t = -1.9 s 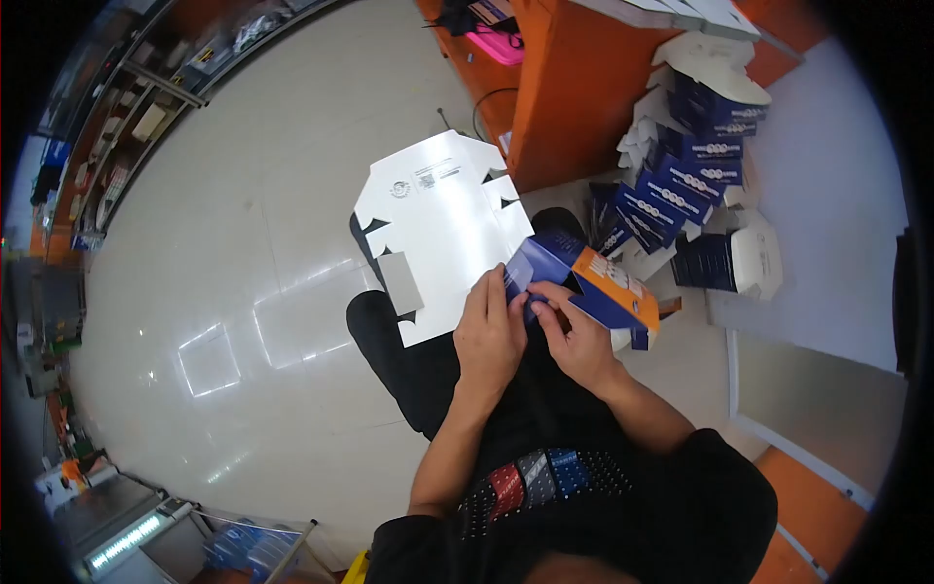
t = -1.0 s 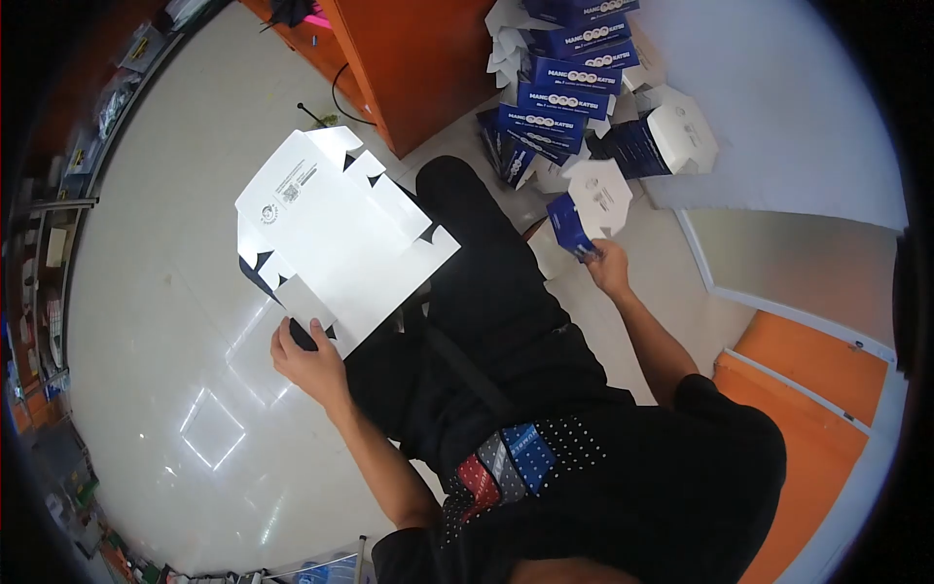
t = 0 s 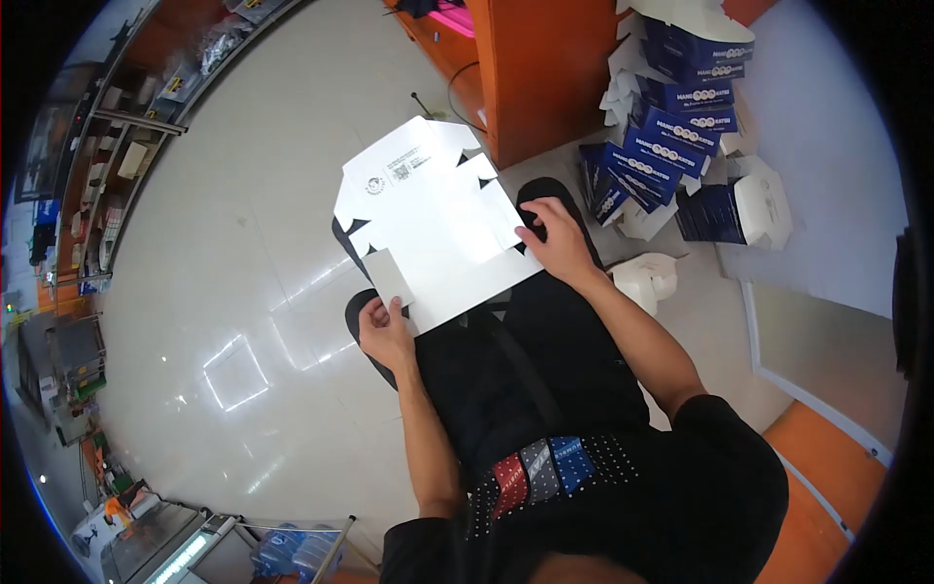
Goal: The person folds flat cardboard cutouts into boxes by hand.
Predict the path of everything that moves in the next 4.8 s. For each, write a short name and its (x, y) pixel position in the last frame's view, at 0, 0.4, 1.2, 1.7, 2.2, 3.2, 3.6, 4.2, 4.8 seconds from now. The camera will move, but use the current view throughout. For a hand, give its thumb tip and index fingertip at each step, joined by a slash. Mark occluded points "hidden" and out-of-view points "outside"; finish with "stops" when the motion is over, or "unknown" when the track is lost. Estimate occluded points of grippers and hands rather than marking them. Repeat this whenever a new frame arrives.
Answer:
blue and orange cardboard box: (435, 222) (433, 228) (423, 225) (407, 238) (408, 241) (411, 227) (408, 230) (384, 231) (305, 282)
left hand: (393, 298)/(380, 300) (386, 300)/(382, 306) (404, 293)/(388, 283) (361, 313)/(366, 307) (375, 316)/(368, 308) (468, 244)/(435, 228) (468, 243)/(440, 232) (371, 249)/(359, 237) (336, 317)/(341, 283)
right hand: (521, 233)/(526, 209) (507, 224)/(512, 210) (497, 261)/(493, 225) (496, 255)/(504, 215) (486, 257)/(493, 211) (473, 291)/(470, 243) (498, 301)/(503, 253) (470, 311)/(450, 295) (448, 325)/(406, 313)

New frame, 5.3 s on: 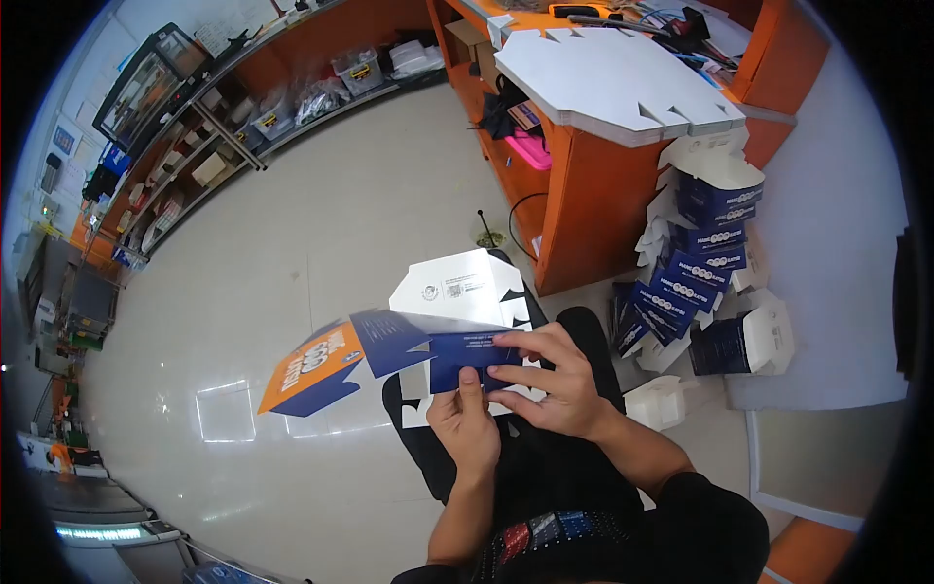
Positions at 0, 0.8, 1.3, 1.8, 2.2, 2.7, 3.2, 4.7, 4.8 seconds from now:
blue and orange cardboard box: (401, 350) (421, 416) (411, 426) (431, 428) (440, 422) (441, 410) (450, 423) (516, 345) (512, 348)
left hand: (466, 372)/(473, 350) (477, 396)/(474, 375) (467, 395)/(466, 372) (463, 400)/(463, 375) (462, 402)/(462, 376) (468, 397)/(468, 371) (461, 395)/(463, 362) (461, 407)/(472, 363) (456, 411)/(466, 370)
right hand: (501, 396)/(492, 368) (478, 396)/(462, 384) (478, 408)/(455, 391) (493, 390)/(475, 378) (495, 403)/(474, 384) (493, 416)/(470, 409) (497, 411)/(483, 400) (498, 357)/(488, 343) (498, 357)/(490, 340)

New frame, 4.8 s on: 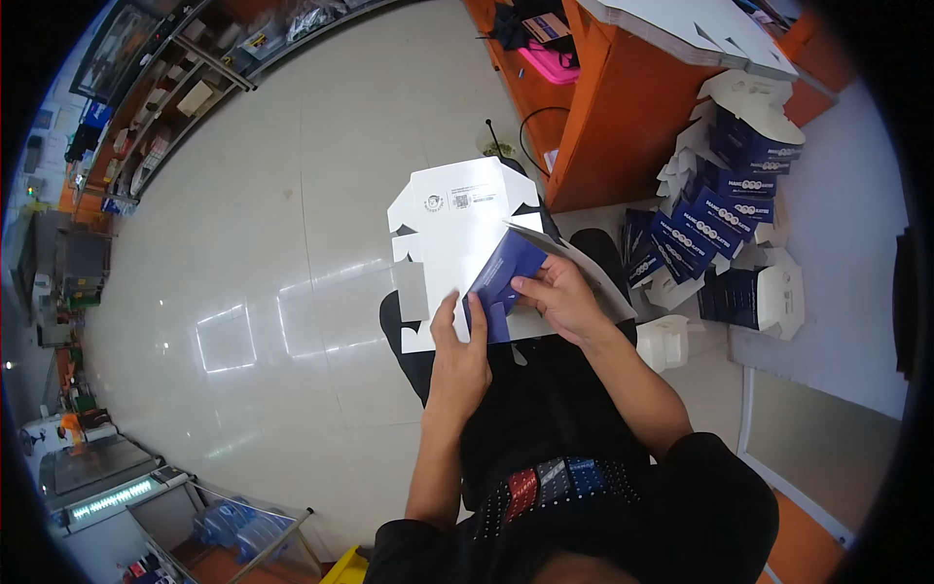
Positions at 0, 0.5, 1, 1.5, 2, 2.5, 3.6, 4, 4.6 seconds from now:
blue and orange cardboard box: (530, 270) (532, 271) (563, 282) (596, 284) (586, 303) (597, 309) (701, 275) (681, 310) (670, 340)
blue and orange cardboard box: (454, 242) (454, 242) (454, 242) (454, 242) (454, 242) (454, 242) (507, 248) (489, 250) (533, 253)
left hand: (463, 340)/(476, 293) (481, 336)/(493, 307) (514, 327)/(506, 286) (531, 325)/(519, 282) (532, 327)/(528, 286) (539, 328)/(533, 288) (526, 337)/(520, 305) (467, 346)/(474, 327) (470, 334)/(477, 326)
right hand: (514, 280)/(504, 259) (525, 285)/(509, 277) (529, 306)/(518, 304) (564, 295)/(576, 254) (574, 315)/(571, 301) (572, 328)/(568, 310) (660, 320)/(663, 307) (673, 340)/(680, 321) (570, 275)/(575, 261)

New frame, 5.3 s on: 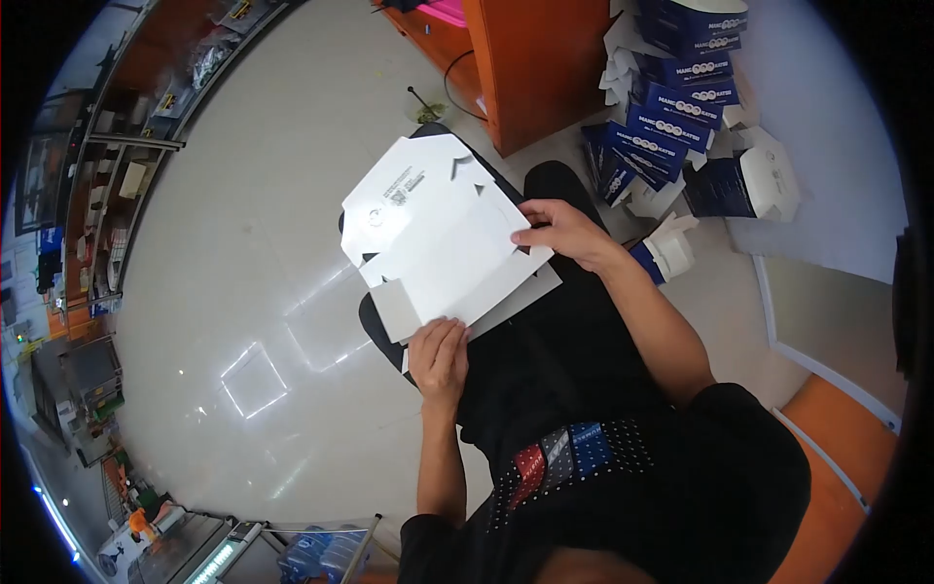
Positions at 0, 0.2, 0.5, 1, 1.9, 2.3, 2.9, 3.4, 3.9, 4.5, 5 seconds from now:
blue and orange cardboard box: (438, 237) (436, 241) (429, 235) (425, 228) (397, 242) (401, 306) (379, 333) (352, 384) (418, 376) (416, 381) (424, 389)
left hand: (461, 329)/(459, 329) (408, 318)/(364, 316) (415, 309)/(388, 299) (464, 283)/(436, 260) (400, 256)/(398, 237) (322, 328)/(347, 293) (397, 371)/(414, 333) (488, 333)/(483, 304) (442, 316)/(449, 286) (424, 342)/(431, 303) (424, 351)/(432, 309)
right hand: (515, 241)/(509, 224) (515, 243)/(503, 222) (499, 250)/(484, 217) (474, 293)/(470, 250) (495, 309)/(490, 261) (486, 347)/(449, 339) (476, 353)/(441, 346) (454, 390)/(422, 373) (477, 368)/(469, 355) (469, 363)/(460, 352) (481, 367)/(477, 353)

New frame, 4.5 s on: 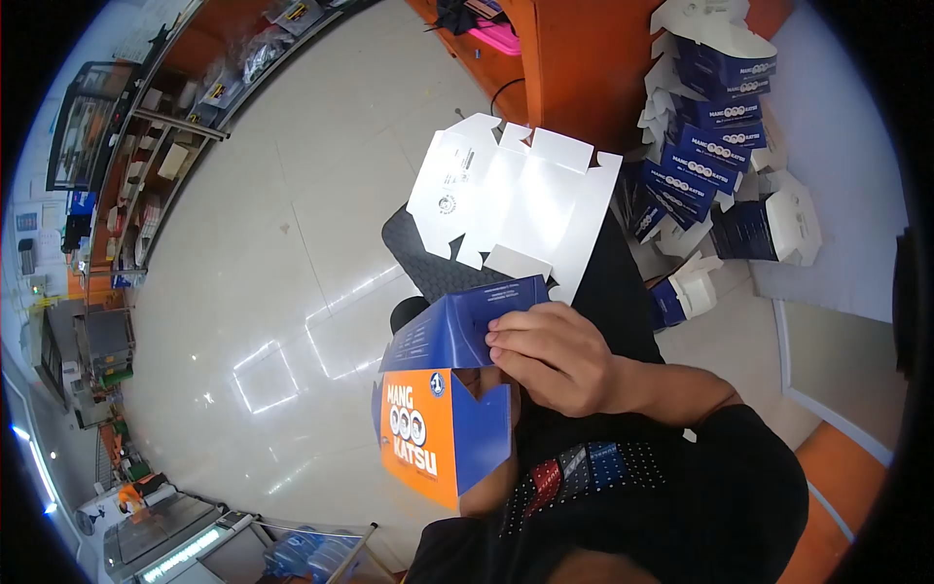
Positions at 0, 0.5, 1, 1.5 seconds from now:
right hand: (507, 365)/(502, 352) (518, 369)/(516, 355) (496, 383)/(493, 345) (497, 347)/(502, 302)

